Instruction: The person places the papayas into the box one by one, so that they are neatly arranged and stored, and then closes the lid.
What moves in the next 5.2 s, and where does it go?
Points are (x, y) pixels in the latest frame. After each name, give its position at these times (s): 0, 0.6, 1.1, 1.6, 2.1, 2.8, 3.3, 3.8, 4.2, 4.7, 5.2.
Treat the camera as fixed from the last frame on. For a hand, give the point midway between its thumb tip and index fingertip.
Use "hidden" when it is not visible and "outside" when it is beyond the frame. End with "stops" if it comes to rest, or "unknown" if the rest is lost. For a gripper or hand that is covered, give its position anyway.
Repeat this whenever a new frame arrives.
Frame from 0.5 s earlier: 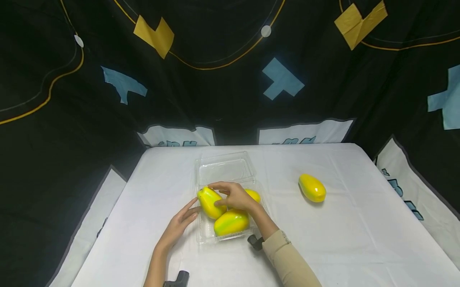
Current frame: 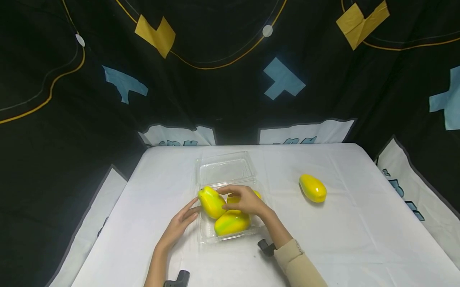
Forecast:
yellow papaya: (232, 223) (233, 222) (232, 222) (232, 223) (223, 221) (219, 222) stops
right hand: (215, 199) (226, 213) (226, 218) (227, 218) (222, 215) (217, 216) (216, 218) (216, 218) (226, 199) (231, 190) (257, 174)

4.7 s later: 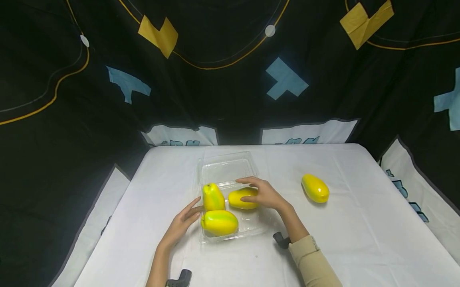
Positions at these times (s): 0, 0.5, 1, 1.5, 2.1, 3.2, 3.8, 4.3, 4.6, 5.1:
yellow papaya: (316, 189) (316, 189) (316, 189) (316, 189) (314, 190) (263, 197) (250, 207) (250, 213) stops
right hand: (234, 190) (260, 175) (298, 169) (309, 177) (305, 182) (259, 196) (246, 206) (247, 211) stops

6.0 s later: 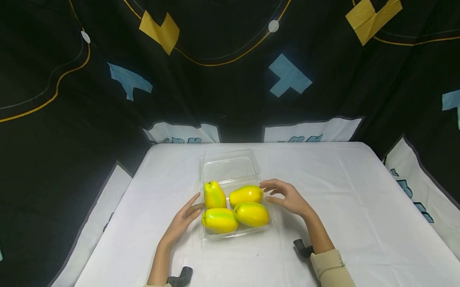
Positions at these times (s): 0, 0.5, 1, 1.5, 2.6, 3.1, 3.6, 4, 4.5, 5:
left hand: (195, 201) (193, 197) (188, 174) (192, 168) (195, 162) (194, 160) (193, 165) (192, 161) (189, 152) (186, 151)
right hand: (257, 191) (262, 175) (260, 155) (255, 158) (253, 159) (256, 155) (258, 155) (259, 154) (259, 150) (260, 147)

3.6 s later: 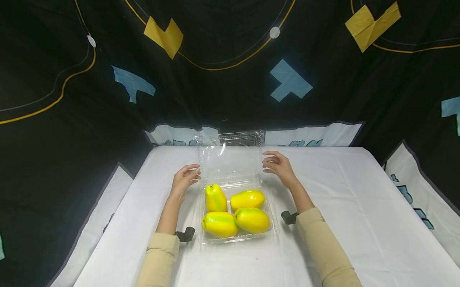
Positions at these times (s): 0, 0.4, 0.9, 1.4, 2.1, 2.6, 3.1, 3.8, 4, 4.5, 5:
left hand: (194, 167) (193, 163) (190, 154) (187, 153) (186, 159) (187, 166) (189, 182) (191, 201) (192, 206) (192, 212) (192, 216)
right hand: (258, 158) (259, 157) (259, 153) (260, 150) (264, 150) (267, 158) (269, 173) (271, 192) (272, 198) (272, 206) (271, 211)

